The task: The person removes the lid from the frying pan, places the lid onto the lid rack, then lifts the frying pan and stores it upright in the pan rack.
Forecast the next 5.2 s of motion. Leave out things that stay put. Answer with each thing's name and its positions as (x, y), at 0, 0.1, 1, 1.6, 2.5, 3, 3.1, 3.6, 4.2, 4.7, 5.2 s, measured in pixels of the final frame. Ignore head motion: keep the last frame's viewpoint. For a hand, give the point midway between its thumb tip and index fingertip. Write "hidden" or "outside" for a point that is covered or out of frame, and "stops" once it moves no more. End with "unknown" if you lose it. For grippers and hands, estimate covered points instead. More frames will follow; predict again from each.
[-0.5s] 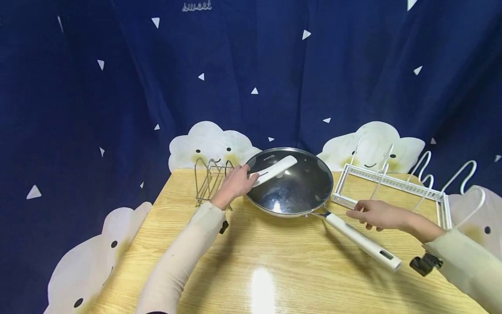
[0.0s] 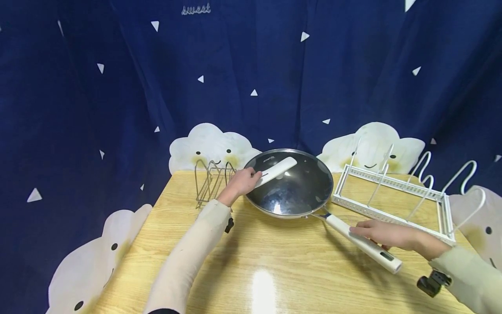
glass lid with white handle: (288, 181) (288, 181) (287, 181) (287, 182) (286, 181) (286, 181) (286, 181) (286, 181) (285, 177) (279, 166) (269, 157)
left hand: (261, 174) (261, 174) (269, 177) (270, 179) (274, 182) (275, 182) (275, 182) (276, 182) (274, 180) (269, 173) (259, 171)
right hand: (353, 233) (353, 236) (350, 239) (351, 239) (352, 238) (353, 239) (354, 239) (353, 240) (353, 239) (355, 232) (355, 213)

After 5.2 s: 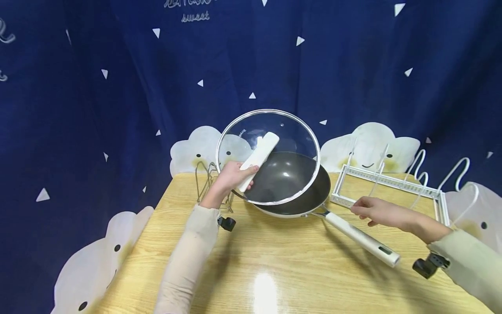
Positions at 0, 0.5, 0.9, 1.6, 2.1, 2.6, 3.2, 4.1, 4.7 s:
glass lid with white handle: (268, 157) (254, 148) (238, 141) (211, 134) (192, 129) (178, 130) (174, 131) (178, 139) (185, 147)
left hand: (259, 171) (248, 170) (237, 165) (215, 161) (201, 157) (192, 158) (190, 162) (192, 169) (196, 173)
right hand: (353, 210) (336, 193) (317, 187) (290, 187) (272, 189) (254, 190) (237, 183) (228, 179) (227, 180)

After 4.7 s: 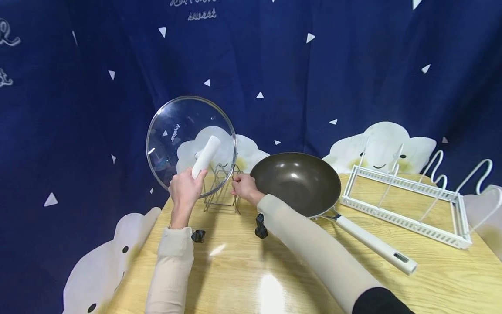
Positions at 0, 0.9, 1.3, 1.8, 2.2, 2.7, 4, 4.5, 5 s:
glass lid with white handle: (191, 148) (199, 157) (202, 161) (205, 160) (209, 160) (207, 163) stops
left hand: (203, 174) (208, 180) (210, 182) (212, 179) (216, 178) (214, 178) (215, 178) (215, 176) (212, 174)

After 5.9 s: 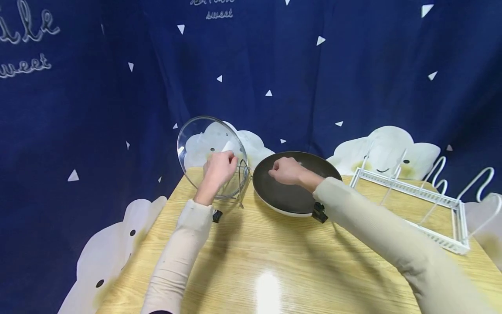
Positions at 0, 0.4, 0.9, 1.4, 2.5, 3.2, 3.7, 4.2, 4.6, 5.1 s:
left hand: (237, 161) (264, 178) (294, 208) (323, 226) (352, 222) (356, 217) (357, 219) (352, 223) stops
right hand: (275, 175) (303, 183) (338, 201) (360, 220) (370, 244) (372, 246) (368, 247) (359, 250) (354, 251) (350, 252)

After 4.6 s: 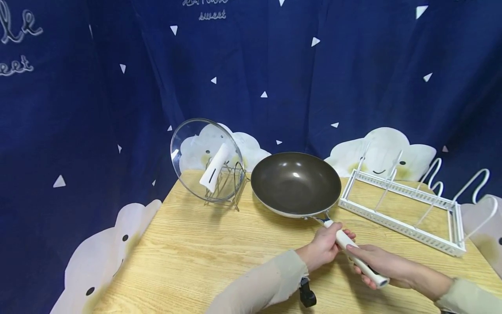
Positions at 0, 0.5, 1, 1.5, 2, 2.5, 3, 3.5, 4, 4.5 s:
left hand: (344, 224) (344, 226) (338, 228) (335, 228) (332, 227) (329, 228) (327, 226) (327, 226) (321, 228) (317, 228)
right hand: (350, 255) (346, 256) (340, 258) (336, 259) (329, 259) (324, 257) (319, 255) (315, 255) (310, 255) (304, 254)

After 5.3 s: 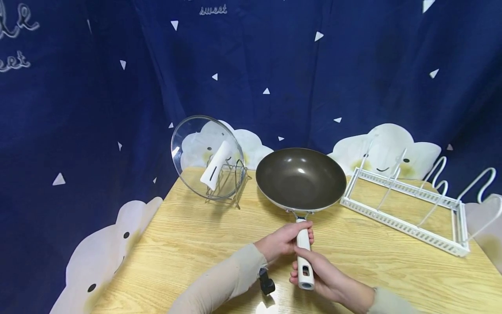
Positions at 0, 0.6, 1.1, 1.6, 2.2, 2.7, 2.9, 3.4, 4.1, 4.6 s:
frying pan with white handle: (301, 181) (301, 180) (301, 181) (301, 181) (301, 177) (302, 169) (301, 164) (301, 153) (307, 137) (317, 125)
left hand: (314, 226) (316, 228) (314, 224) (314, 225) (315, 224) (318, 220) (319, 216) (320, 207) (329, 205) (334, 207)
right hand: (296, 252) (295, 248) (295, 252) (295, 254) (296, 254) (299, 253) (301, 250) (305, 248) (313, 246) (309, 246)

